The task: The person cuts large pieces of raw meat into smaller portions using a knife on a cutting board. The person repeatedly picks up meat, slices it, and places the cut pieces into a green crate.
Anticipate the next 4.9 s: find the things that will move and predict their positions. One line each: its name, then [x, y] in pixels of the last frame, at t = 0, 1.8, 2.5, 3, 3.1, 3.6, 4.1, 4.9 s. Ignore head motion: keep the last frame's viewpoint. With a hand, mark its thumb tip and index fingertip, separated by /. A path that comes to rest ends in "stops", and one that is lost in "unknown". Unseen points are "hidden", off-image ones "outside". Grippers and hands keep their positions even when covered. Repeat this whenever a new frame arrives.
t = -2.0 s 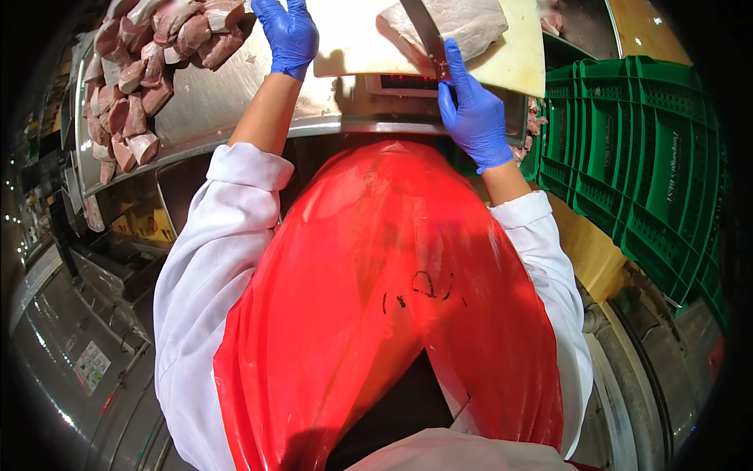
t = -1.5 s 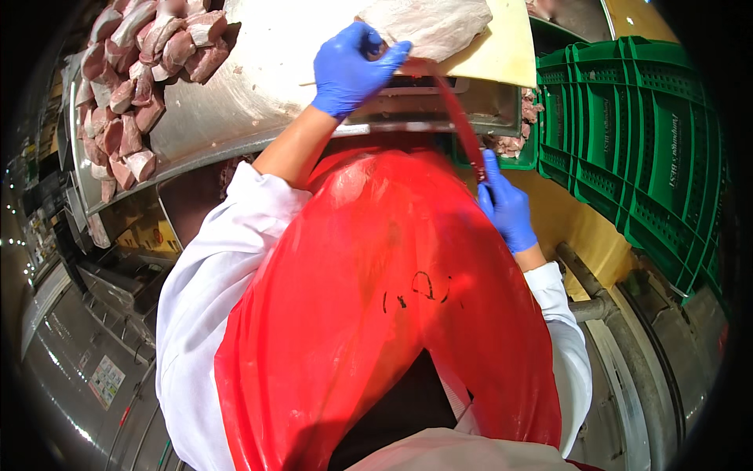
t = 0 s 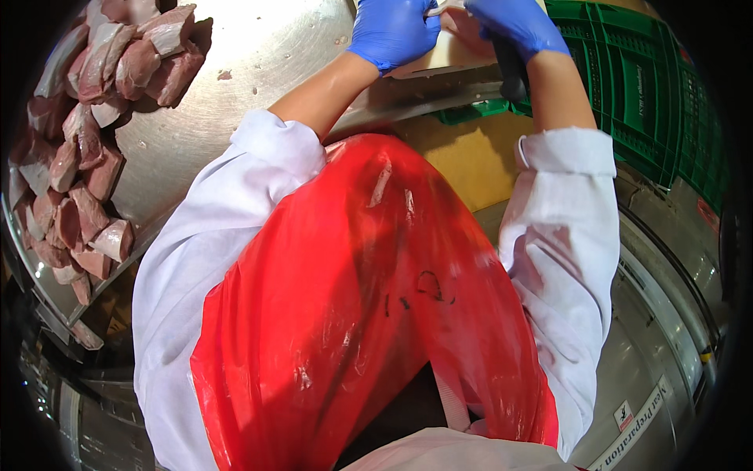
large knife with black handle: [504, 47] [569, 128] [576, 96] [575, 92] [575, 93] [515, 15] [479, 1] [572, 69]
pale fat-covered chunk of meat: [461, 24] [503, 28] [503, 28] [503, 28] [503, 28] [488, 4] stops
right hand: outside [548, 144]/[582, 129] [561, 106]/[589, 90] [572, 90]/[603, 74] [573, 90]/[604, 76] [505, 24]/[512, 6] [485, 25]/outside [567, 102]/[585, 68]

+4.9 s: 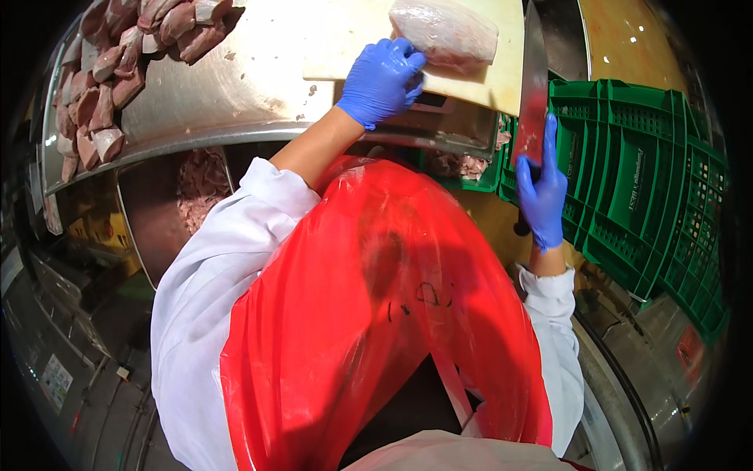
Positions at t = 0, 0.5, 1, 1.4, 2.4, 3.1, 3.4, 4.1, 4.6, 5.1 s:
large knife with black handle: [532, 118] [432, 82] [433, 29] [403, 105] [406, 91] [476, 33] [440, 41] [416, 29] [404, 153] [515, 214]
small pink meat trimming: hidden [377, 44] outside hidden hidden hidden hidden hidden hidden hidden
thin slice of meat: hidden hidden hidden hidden hidden hidden [431, 18] [416, 10] hidden hidden
left hand: [420, 73]/[414, 56] [363, 46]/[363, 42] outside outside [414, 14]/[413, 18] [410, 11]/[412, 16] [413, 13]/[416, 18] outside outside unknown
right hand: [520, 159]/[546, 115] [475, 148]/[453, 96] [424, 63]/[458, 22] [390, 158]/[415, 108] [392, 150]/[416, 97] [471, 12]/[479, 13] [428, 29]/[465, 24] [400, 36]/[446, 10] [384, 225]/[421, 174] [484, 237]/[531, 224]

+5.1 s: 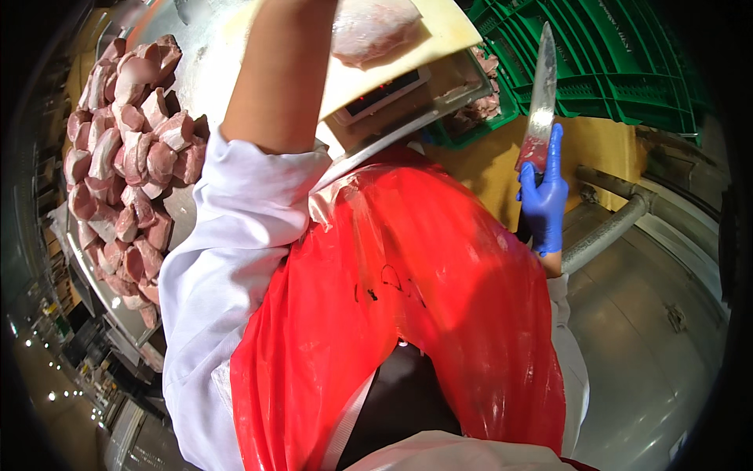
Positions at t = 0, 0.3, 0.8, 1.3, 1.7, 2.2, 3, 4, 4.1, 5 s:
large knife with black handle: [539, 127] [560, 118] [356, 36] [441, 67] [324, 36] [492, 67] [558, 124] [378, 56] [369, 58] [455, 45]
pale fat-covered chunk of meat: [374, 28] [374, 28] [374, 28] [374, 28] [374, 28] [374, 28] outside hidden hidden hidden
oblong pink meat chunk with white fat: hidden hidden hidden hidden hidden hidden hidden [103, 161] [114, 141] [322, 18]
small pink meat trimming: hidden hidden hidden hidden [346, 64] [315, 85] hidden hidden hidden hidden
right hand: [528, 166]/[558, 127] [554, 147]/[575, 113] [392, 57]/[357, 22] [517, 93]/[478, 69] [390, 57]/[342, 31] [555, 95]/[521, 67] [557, 157]/[570, 124] [408, 101]/[396, 48] [402, 107]/[391, 54] [473, 97]/[478, 44]

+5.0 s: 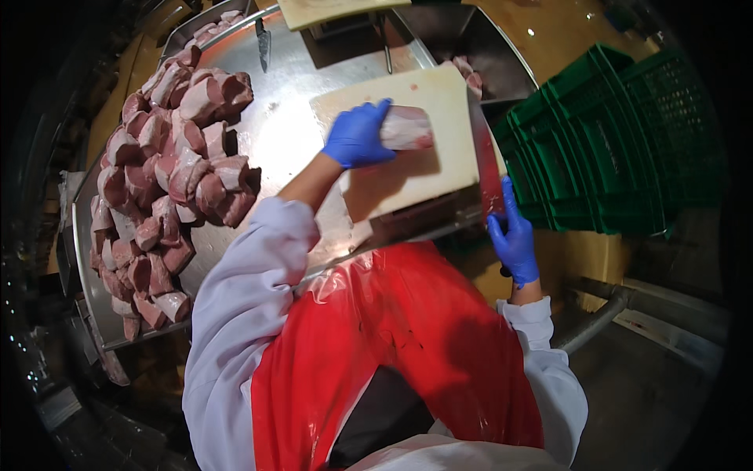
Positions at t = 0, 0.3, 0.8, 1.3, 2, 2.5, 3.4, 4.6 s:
large knife with black handle: [489, 177] [527, 215] [544, 204] [508, 158] [415, 121] [424, 114] [392, 148] [439, 170]
oblong pink meat chunk with white fat: [398, 127] [416, 145] [413, 143] [413, 143] [413, 143] [409, 144] [413, 140] [413, 140]
left hand: [390, 153]/[387, 101] [420, 144]/[398, 81] [435, 108]/[418, 41] [357, 132]/[317, 98] [359, 180]/[317, 175] [379, 153]/[371, 153] [379, 158]/[375, 159] [370, 169]/[366, 170]
right hand: [493, 219]/[506, 179] [521, 248]/[541, 217] [537, 231]/[557, 200] [508, 185]/[522, 147] [415, 126]/[382, 93] [428, 127]/[410, 82] [422, 163]/[391, 135] [492, 171]/[445, 163]

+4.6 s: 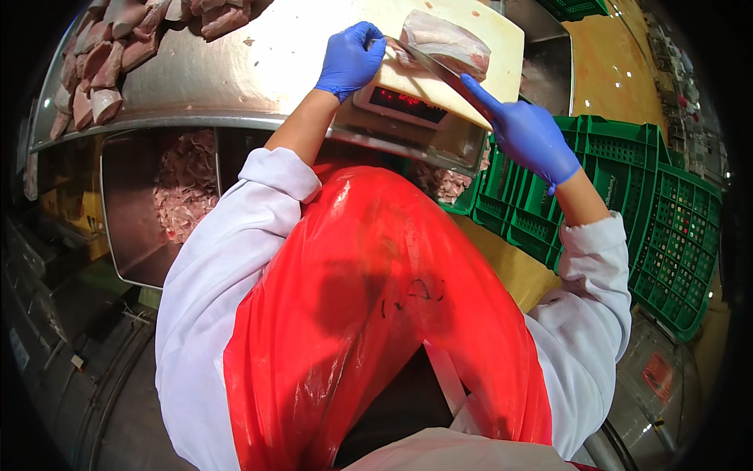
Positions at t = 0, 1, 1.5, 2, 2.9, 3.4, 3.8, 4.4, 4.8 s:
large knife with black handle: [453, 80] [472, 116] [486, 164] [483, 40] [465, 128] [478, 84] [460, 110] [508, 189] [506, 194]
oblong pink meat chunk with white fat: [445, 45] [445, 45] [445, 45] [439, 42] [456, 50] [456, 50] [456, 50] [456, 50] [456, 64]
thin strip of meat: [398, 49] [370, 49] hidden hidden hidden hidden hidden hidden hidden
small pink meat trimming: hidden hidden hidden hidden hidden [431, 68] [413, 61] hidden hidden
left hand: [383, 41]/[378, 40] [353, 33]/[353, 37] [543, 37]/[533, 29] [425, 25]/[431, 24] [366, 19]/[364, 12] [425, 73]/[418, 74] [404, 54]/[396, 56] [509, 57]/[522, 36] [455, 31]/[434, 23]
right hand: [504, 120]/[465, 76] [514, 168]/[494, 132] [475, 198]/[503, 171] [474, 44]/[478, 37] [487, 177]/[481, 140] [473, 115]/[492, 80] [496, 170]/[478, 124] [493, 221]/[522, 195] [488, 220]/[518, 195]

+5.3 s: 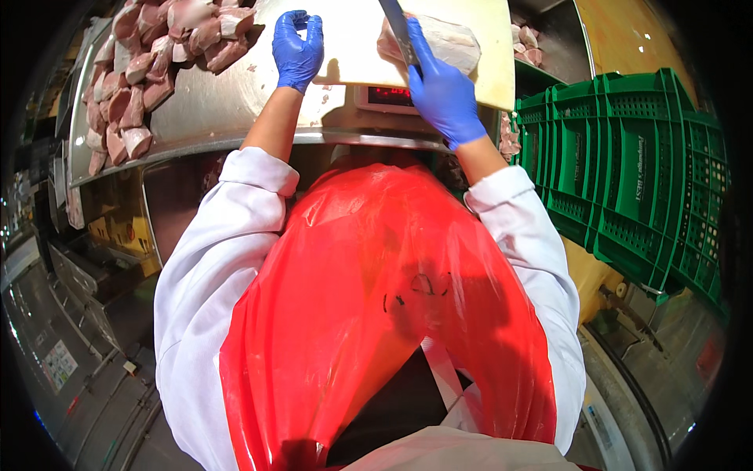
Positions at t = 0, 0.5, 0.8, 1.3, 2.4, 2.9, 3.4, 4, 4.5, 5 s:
large knife with black handle: [401, 35] [435, 120] [426, 54] [428, 109] [519, 161] [525, 143] [487, 120] [489, 115] [516, 126] [508, 99]
oblong pink meat chunk with white fat: [433, 45] [433, 45] [433, 45] [433, 45] [432, 50] outside hidden hidden hidden hidden
thick wedge-shaped chunk of meat: hidden hidden hidden hidden hidden outside outside outside [407, 47] [394, 41]
small pink meat trimming: hidden [386, 56] [384, 56] [361, 39] hidden hidden hidden hidden hidden hidden
left hand: [316, 19]/[302, 17] [347, 33]/[335, 29] [383, 55]/[378, 54] [349, 33]/[349, 35] [407, 72]/[401, 14] outside outside outside [393, 59]/[435, 30] outside
right hand: [414, 69]/[414, 26] [469, 174]/[454, 122] [439, 106]/[442, 57] [465, 181]/[443, 127] [495, 173]/[528, 161] [498, 155]/[529, 142] [452, 138]/[490, 121] [448, 152]/[487, 133] [486, 150]/[522, 135] [484, 125]/[503, 107]

